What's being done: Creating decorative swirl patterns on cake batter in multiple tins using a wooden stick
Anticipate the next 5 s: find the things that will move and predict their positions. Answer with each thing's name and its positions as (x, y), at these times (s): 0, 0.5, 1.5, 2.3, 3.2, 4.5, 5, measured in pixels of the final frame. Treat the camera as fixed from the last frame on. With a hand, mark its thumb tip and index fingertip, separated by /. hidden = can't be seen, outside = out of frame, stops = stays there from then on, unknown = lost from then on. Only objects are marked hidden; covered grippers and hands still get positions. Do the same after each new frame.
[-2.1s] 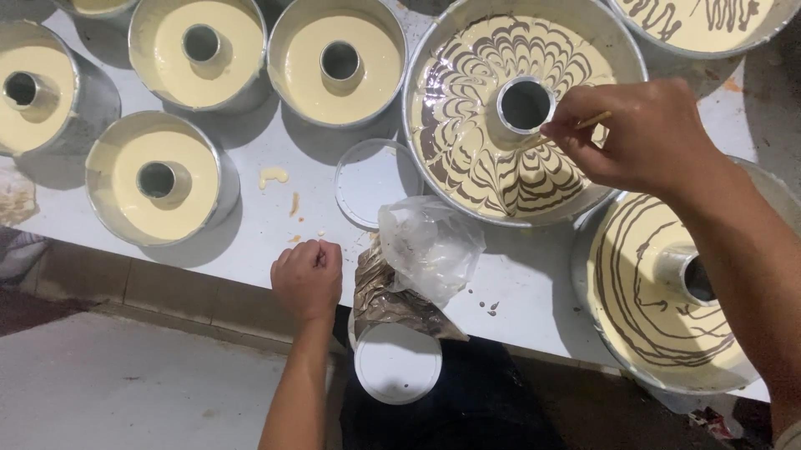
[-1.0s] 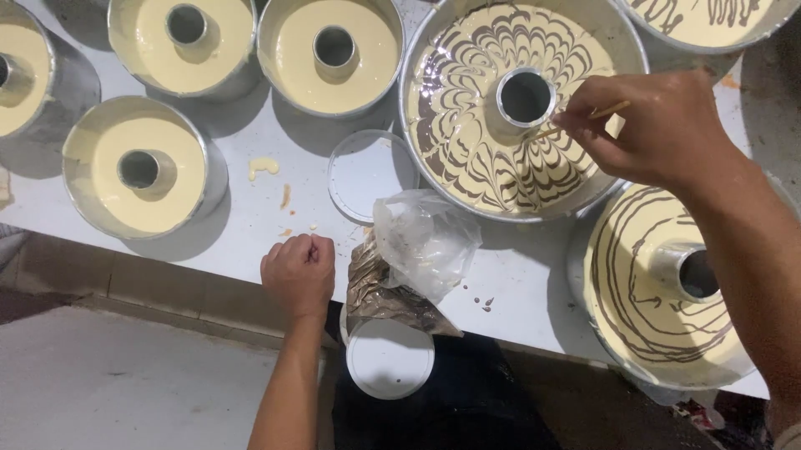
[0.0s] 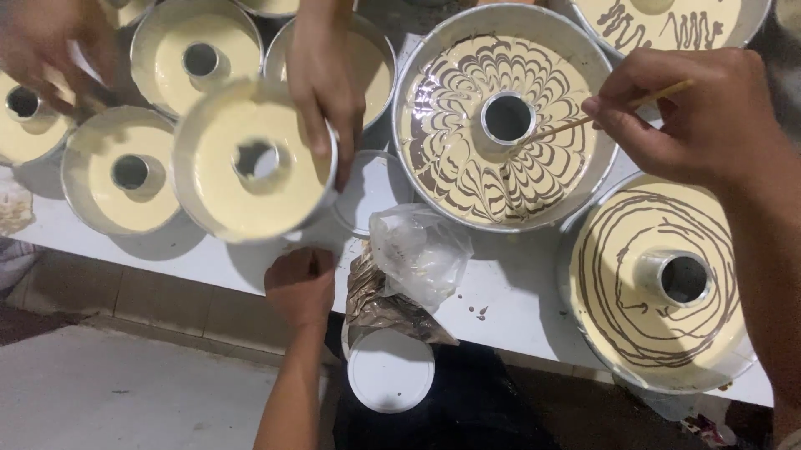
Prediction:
thin wooden stick: (601, 115) (588, 109) (572, 95) (470, 74) (507, 88) (459, 122) (508, 101)
right hand: (586, 102)/(606, 115) (580, 93)/(591, 103) (571, 79)/(576, 87) (449, 71)/(460, 82) (496, 82)/(505, 85) (452, 104)/(459, 115) (502, 84)/(509, 92)

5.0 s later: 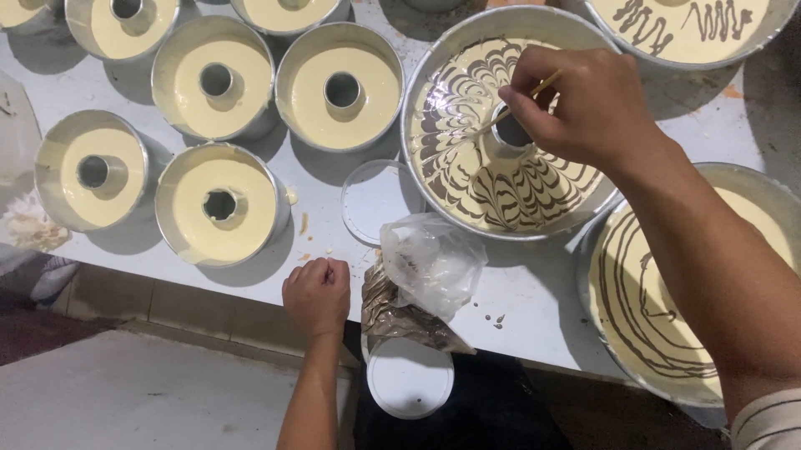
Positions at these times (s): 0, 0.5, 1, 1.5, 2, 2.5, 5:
thin wooden stick: (516, 106) (599, 60) (578, 72) (569, 87) (610, 61) (743, 406) outside
left hand: (323, 267)/(328, 290) (326, 265)/(329, 288) (324, 262)/(328, 285) (323, 262)/(328, 282) (323, 261)/(329, 281) (332, 256)/(334, 276) (403, 396)/(406, 422)
right hand: (509, 90)/(516, 97) (589, 36)/(608, 53) (570, 51)/(578, 66) (559, 65)/(569, 79) (622, 23)/(628, 52) (800, 416)/(784, 425) outside

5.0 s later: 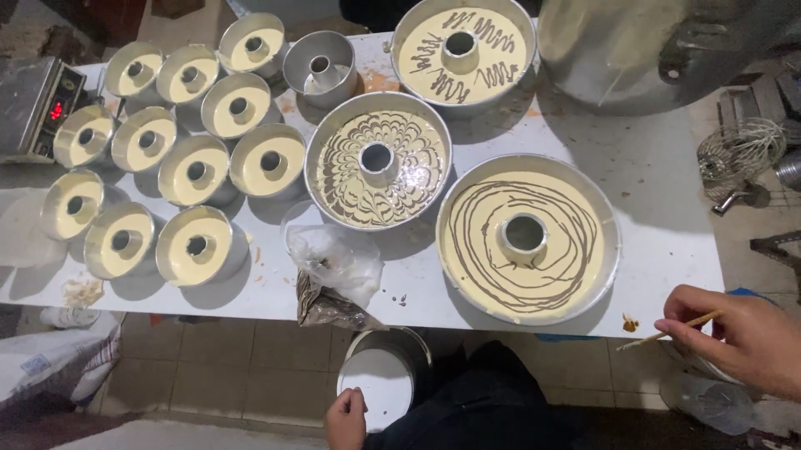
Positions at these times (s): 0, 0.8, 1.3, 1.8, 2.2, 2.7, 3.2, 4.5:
thin wooden stick: (671, 331) (628, 316) (717, 246) (626, 157) (582, 161) (557, 171) (553, 202) (575, 159)
right hand: (659, 324)/(673, 336) (623, 310)/(600, 258) (713, 239)/(726, 249) (620, 154)/(631, 156) (580, 153)/(585, 161) (551, 167)/(557, 173) (545, 194)/(554, 203) (564, 154)/(573, 156)

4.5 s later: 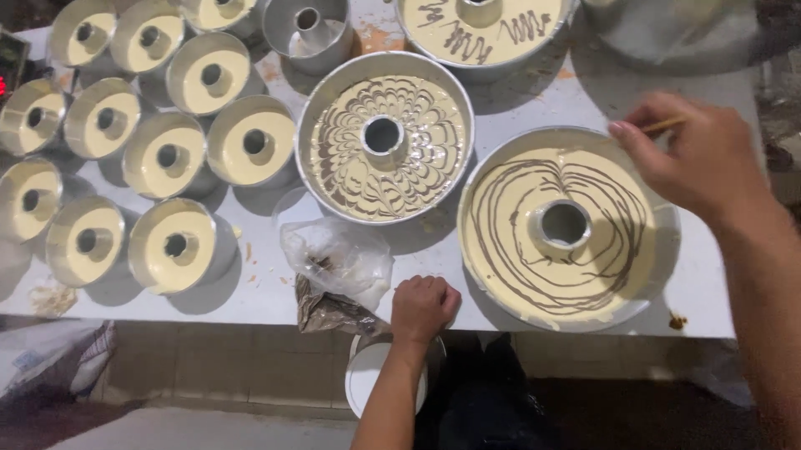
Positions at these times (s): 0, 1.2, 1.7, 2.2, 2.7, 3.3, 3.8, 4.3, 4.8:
thin wooden stick: (626, 135) (596, 172) (551, 135) (564, 190) (576, 141) (558, 185) (572, 171) (509, 172) (554, 192)
right hand: (613, 129)/(622, 131) (581, 164)/(587, 176) (537, 130)/(546, 137) (556, 183)/(564, 191) (561, 134)/(571, 146) (547, 174)/(557, 183) (556, 160)/(563, 173) (498, 165)/(507, 173) (548, 181)/(552, 189)

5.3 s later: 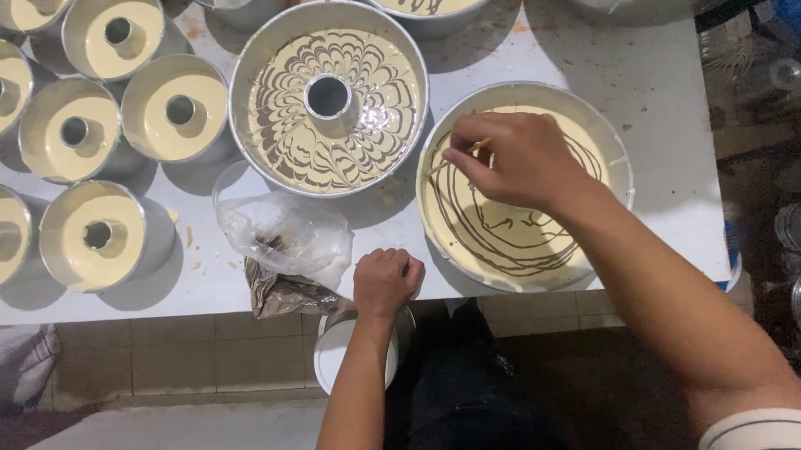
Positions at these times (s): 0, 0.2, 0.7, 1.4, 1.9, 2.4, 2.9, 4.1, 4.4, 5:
thin wooden stick: (456, 159) (484, 160) (514, 165) (511, 175) (510, 174) (473, 214) (513, 189) (531, 218) (531, 273) (537, 209)
right hand: (454, 155)/(459, 158) (474, 157)/(481, 167) (510, 150)/(515, 158) (499, 171)/(505, 179) (499, 171)/(507, 174) (477, 203)/(485, 210) (505, 177)/(515, 186) (524, 213)/(529, 221) (525, 270)/(536, 278) (529, 201)/(540, 213)

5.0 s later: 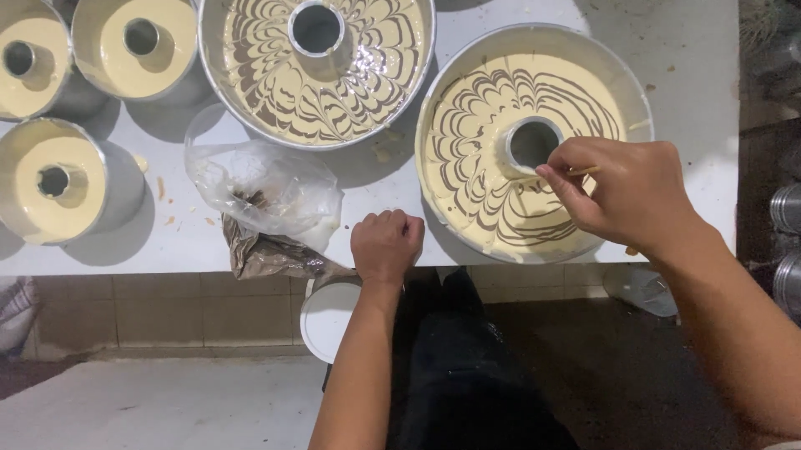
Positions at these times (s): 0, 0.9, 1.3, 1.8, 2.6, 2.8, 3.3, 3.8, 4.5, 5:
thin wooden stick: (551, 176) (571, 198) (575, 178) (575, 180) (583, 179) (599, 200) (621, 241) (613, 247) (583, 177) (636, 234)
right hand: (543, 166)/(554, 180) (560, 195)/(568, 203) (563, 172)/(575, 184) (575, 172)/(572, 184) (581, 170)/(585, 185) (587, 196)/(595, 206) (613, 237)/(620, 246) (607, 242)/(610, 250) (569, 174)/(580, 181) (632, 228)/(642, 242)

